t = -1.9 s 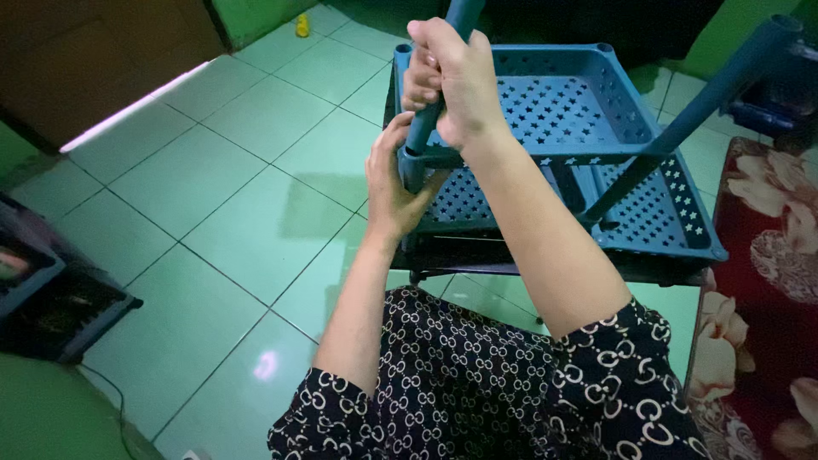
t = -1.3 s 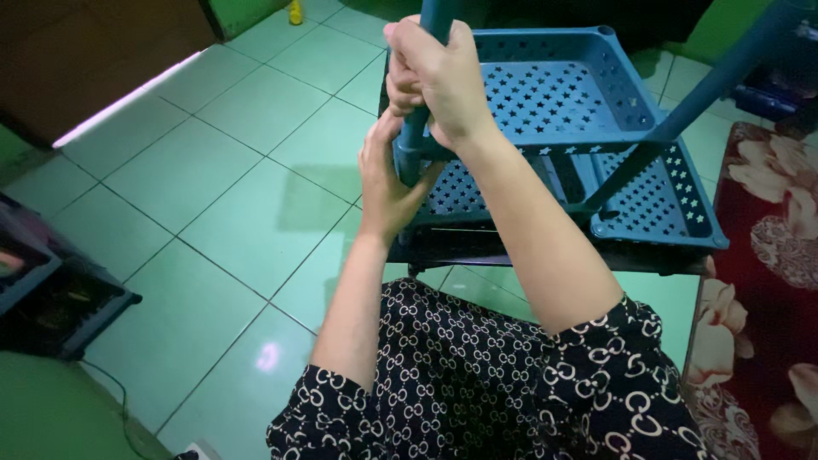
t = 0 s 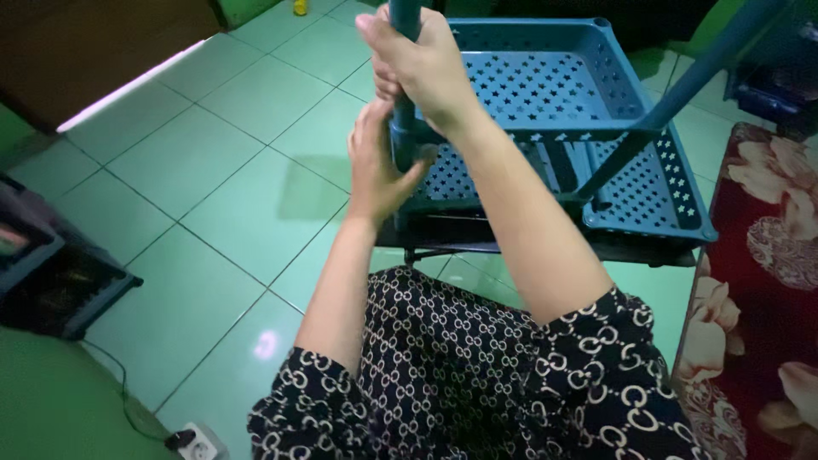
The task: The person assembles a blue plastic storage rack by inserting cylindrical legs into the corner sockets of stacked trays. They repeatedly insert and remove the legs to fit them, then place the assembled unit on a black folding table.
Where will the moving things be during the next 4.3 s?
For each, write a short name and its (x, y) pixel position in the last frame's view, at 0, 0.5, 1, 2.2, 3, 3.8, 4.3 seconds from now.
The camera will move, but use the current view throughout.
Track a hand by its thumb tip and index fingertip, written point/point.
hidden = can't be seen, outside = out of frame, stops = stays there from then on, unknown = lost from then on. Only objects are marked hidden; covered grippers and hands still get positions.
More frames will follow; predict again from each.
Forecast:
blue two-tier plastic rack: (518, 121) (509, 113) (503, 117) (528, 127) (479, 117) (463, 127) (462, 137)
blue plastic tube leg: (404, 45) (402, 48) hidden (491, 133) (619, 160) (452, 222) (588, 179)
left hand: (431, 156)/(392, 100) (432, 34)/(405, 38) (389, 36)/(391, 58) (516, 147)/(499, 93) (409, 201)/(359, 169) (462, 262)/(423, 210) (414, 247)/(393, 207)
right hand: (364, 24)/(387, 46) (479, 109)/(494, 117) (476, 106)/(493, 115) (499, 182)/(513, 106) (583, 159)/(598, 134) (435, 215)/(466, 192) (555, 175)/(574, 163)

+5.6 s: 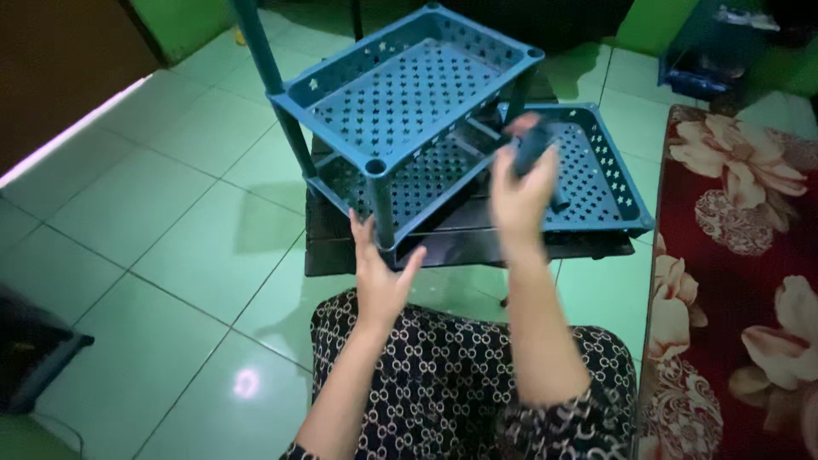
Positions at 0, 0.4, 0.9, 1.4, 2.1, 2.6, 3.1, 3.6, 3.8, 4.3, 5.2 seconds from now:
blue two-tier plastic rack: (406, 125) (420, 120) (411, 122) (410, 122) (419, 130) (419, 130) (451, 130) (448, 130) (437, 131) (432, 122) (422, 127)
blue plastic tube leg: (530, 151) (554, 116) (561, 144) (618, 128) (628, 44) (420, 56) (338, 53) (314, 49) (307, 51) (290, 29) (274, 62)
left hand: (417, 253)/(352, 219) (373, 234)/(348, 200) (339, 224)/(316, 181) (340, 215)/(292, 165) (439, 176)/(421, 111) (371, 159)/(317, 125) (358, 166)/(320, 114) (354, 169)/(308, 111) (341, 160)/(277, 97) (308, 13)/(307, 46) (294, 39)/(293, 66)
right hand: (507, 152)/(519, 131) (532, 129)/(540, 105) (531, 148)/(540, 130) (581, 112)/(601, 107) outside/(630, 36) (411, 3)/(413, 45) (310, 19)/(334, 69) (278, 39)/(297, 62) (339, 65)/(355, 45) (404, 116)/(429, 122) (396, 119)/(421, 126)

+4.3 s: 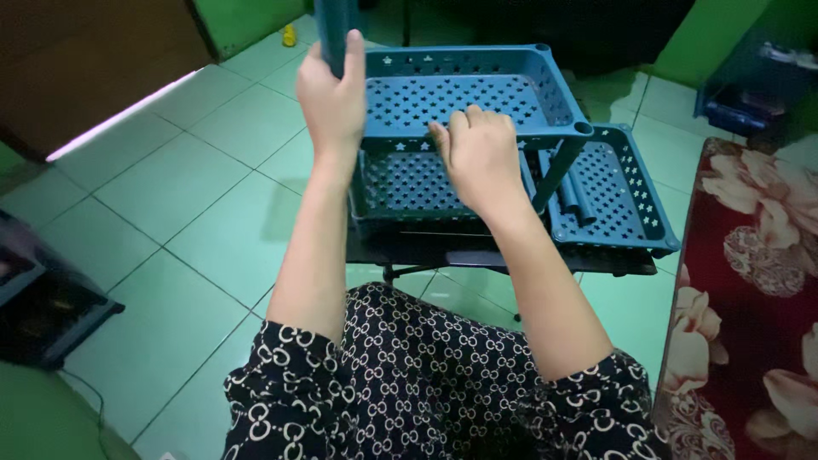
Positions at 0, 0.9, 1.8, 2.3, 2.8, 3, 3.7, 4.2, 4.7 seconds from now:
blue two-tier plastic rack: (458, 134) (447, 140) (454, 145) (445, 149) (446, 148) (433, 147) (420, 123) (426, 129) (414, 145)
blue plastic tube leg: (337, 45) (319, 73) (325, 57) (323, 73) (321, 72) (313, 77) (295, 36) (296, 41) (289, 56)
left hand: (355, 31)/(349, 61) (339, 54)/(335, 77) (354, 36)/(332, 53) (335, 45)/(327, 68) (339, 46)/(319, 46) (319, 137)/(270, 108) (333, 193)/(323, 169) (340, 196)/(313, 169) (361, 203)/(311, 177)
right hand: (432, 129)/(454, 135) (424, 131)/(446, 139) (423, 130)/(445, 136) (420, 132)/(443, 138) (416, 130)/(437, 127) (526, 148)/(538, 120) (499, 205)/(513, 185) (519, 216)/(521, 192) (562, 210)/(578, 205)

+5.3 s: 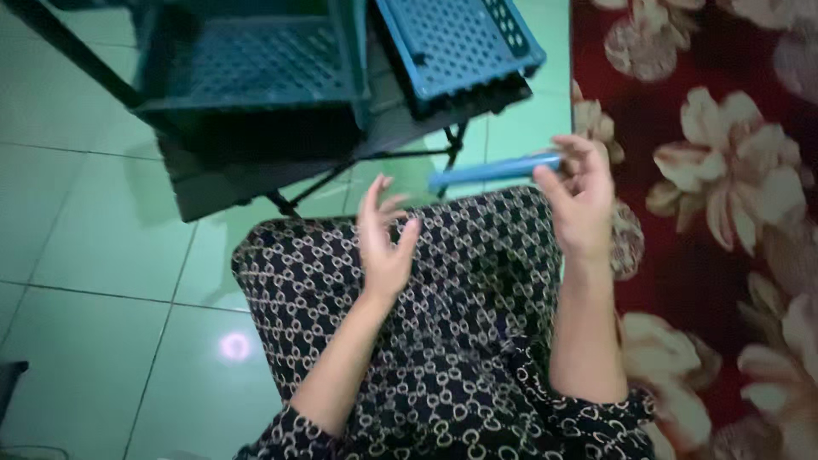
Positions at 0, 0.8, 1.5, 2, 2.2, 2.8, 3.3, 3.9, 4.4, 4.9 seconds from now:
blue plastic tube leg: (498, 170) (529, 223) (530, 216) (541, 231) (549, 237) (541, 242) (551, 247) (530, 238) (516, 236) (499, 238)
left hand: (415, 218)/(380, 177) (485, 257)/(481, 236) (475, 251)/(480, 239) (482, 260)/(490, 250) (495, 264)/(502, 257) (498, 276)/(496, 258) (507, 277)/(512, 270) (499, 271)/(499, 258) (491, 270)/(492, 248) (474, 261)/(469, 239)
right hand: (535, 172)/(557, 139) (564, 212)/(559, 192) (569, 204)/(555, 193) (573, 225)/(572, 202) (574, 230)/(571, 213) (564, 243)/(564, 220) (574, 240)/(568, 227) (548, 232)/(546, 218) (528, 233)/(526, 217) (524, 224)/(520, 218)

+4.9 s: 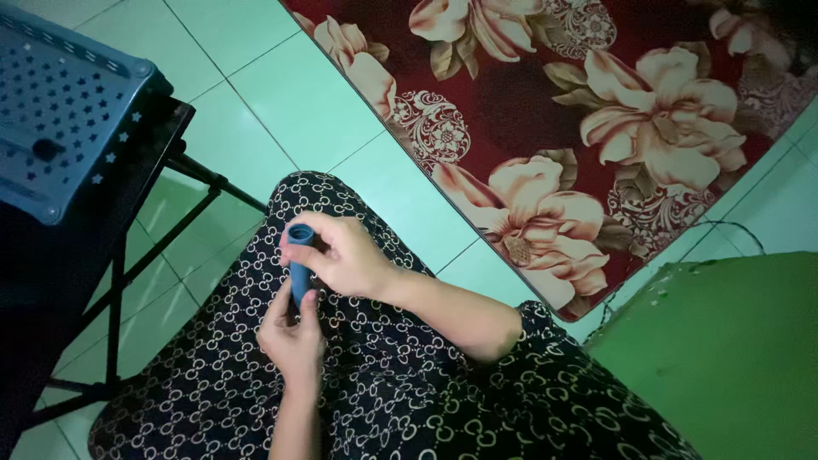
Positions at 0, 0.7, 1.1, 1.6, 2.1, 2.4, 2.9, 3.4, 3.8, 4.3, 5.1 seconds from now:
blue plastic tube leg: (300, 266) (314, 255) (321, 251) (297, 246) (230, 192) (29, 74) (37, 88) (41, 129) stops
blue plastic tube leg: (18, 133) (18, 133) (18, 133) (18, 133) (18, 133) (18, 133) (18, 133) outside (184, 265) (195, 293) (207, 285)
left hand: (313, 292)/(294, 276) (328, 292)/(315, 278) (334, 290)/(320, 275) (283, 291)/(261, 286) (265, 291)/(204, 282) (216, 314)/(140, 320) (186, 333)/(120, 339) (188, 337)/(118, 343) (169, 333)/(99, 322) (197, 355)/(174, 345) (184, 385)/(140, 392)
right hand: (290, 251)/(287, 244) (301, 238)/(298, 233) (308, 238)/(298, 225) (319, 222)/(305, 193) (235, 222)/(222, 204) (48, 106)/(46, 71) (55, 139)/(49, 96) (68, 131)/(55, 87) (221, 217)/(207, 198) (209, 251)/(185, 215) (216, 243)/(202, 265)

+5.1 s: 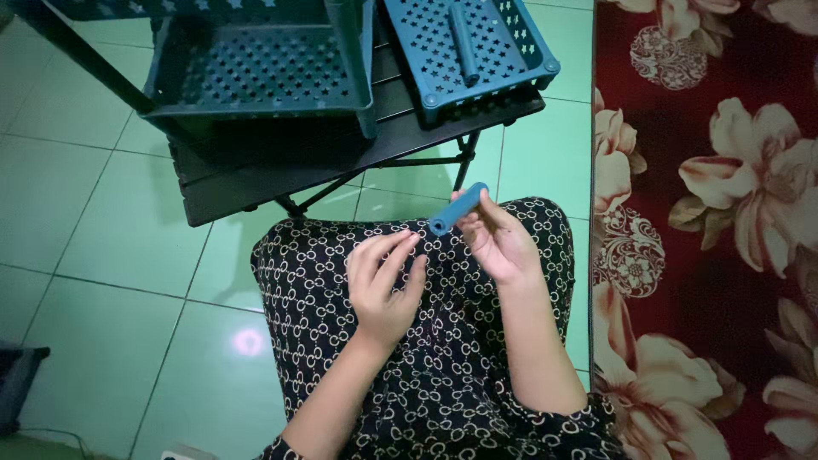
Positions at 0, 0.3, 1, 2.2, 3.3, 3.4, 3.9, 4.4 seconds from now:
blue plastic tube leg: (458, 210) (456, 210) (456, 226) (456, 221) (462, 236) (458, 238) (458, 245) (447, 237)
left hand: (422, 257)/(413, 238) (430, 258)/(423, 237) (433, 277)/(446, 251) (436, 254)/(425, 226) (452, 267)/(440, 244) (451, 265)/(441, 243) (450, 270)/(439, 244) (441, 261)/(431, 236)
right hand: (489, 192)/(465, 195) (486, 192)/(462, 195) (485, 197)/(465, 195) (488, 199)/(474, 187) (488, 202)/(469, 212) (482, 207)/(464, 213) (476, 210)/(465, 225) (456, 224)/(452, 212)

